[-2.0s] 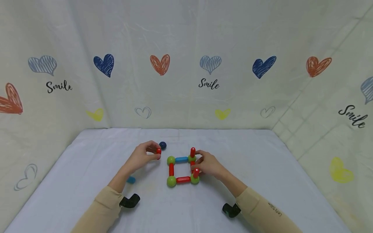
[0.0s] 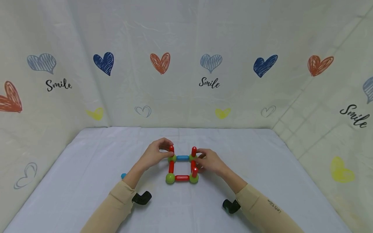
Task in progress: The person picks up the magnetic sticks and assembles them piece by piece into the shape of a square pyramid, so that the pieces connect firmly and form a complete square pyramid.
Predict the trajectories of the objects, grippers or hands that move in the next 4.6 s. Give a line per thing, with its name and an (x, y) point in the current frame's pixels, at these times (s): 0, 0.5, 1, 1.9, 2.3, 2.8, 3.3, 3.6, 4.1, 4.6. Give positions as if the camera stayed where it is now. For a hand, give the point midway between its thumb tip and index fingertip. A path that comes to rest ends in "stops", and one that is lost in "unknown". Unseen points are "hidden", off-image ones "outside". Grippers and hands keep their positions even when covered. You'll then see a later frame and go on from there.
red magnetic stick: (172, 151) (173, 151) (174, 150) (177, 149) (180, 148) (182, 148) (182, 148) (182, 148) (183, 148) (187, 149)
light blue magnetic stick: (124, 176) (124, 176) (124, 176) (129, 178) (129, 178) (132, 174) (137, 166) (139, 165) (142, 164) (146, 163)
left hand: (178, 150) (169, 153) (157, 160) (138, 178) (137, 179) (140, 175) (143, 168) (145, 166) (149, 166) (153, 165)
right hand: (199, 157) (199, 159) (199, 159) (201, 163) (202, 166) (206, 163) (201, 157) (197, 157) stops

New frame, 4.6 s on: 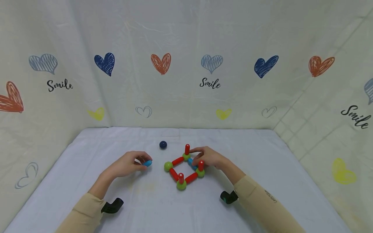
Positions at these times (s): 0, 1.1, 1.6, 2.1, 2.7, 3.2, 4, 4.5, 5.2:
red magnetic stick: (187, 150) (193, 152) (195, 152) stops
light blue magnetic stick: (147, 163) (160, 157) (164, 154) (171, 152) stops
left hand: (154, 165) (166, 159) (170, 155) (177, 152) (180, 152) (175, 153) (180, 172) (180, 173) (183, 170)
right hand: (196, 159) (199, 160) (199, 162) (200, 162) (200, 163) (204, 161) (204, 171) (202, 172) (199, 170)

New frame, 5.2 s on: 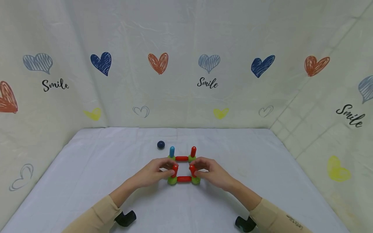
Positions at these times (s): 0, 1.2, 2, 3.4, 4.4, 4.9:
red magnetic stick: (193, 151) (193, 151) (193, 151) (191, 154) (188, 156) (188, 157)
light blue magnetic stick: (172, 151) (172, 151) (172, 151) (175, 153) (178, 156) (179, 158)
left hand: (181, 170) (186, 168) (173, 155) (181, 153) (184, 157) (185, 158)
right hand: (197, 169) (193, 168) (203, 153) (195, 154) (193, 157) (193, 158)

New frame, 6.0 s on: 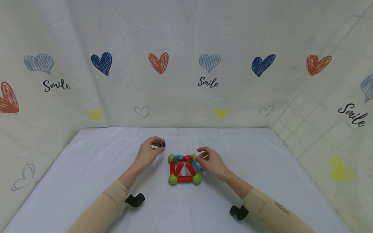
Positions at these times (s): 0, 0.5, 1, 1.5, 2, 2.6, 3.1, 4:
dark blue magnetic ball: (161, 144) (162, 144) (162, 144) (165, 145) (171, 148) (181, 152) (184, 158) (184, 160)
left hand: (169, 145) (168, 143) (169, 144) (172, 145) (177, 147) (188, 153) (192, 158) (190, 161)

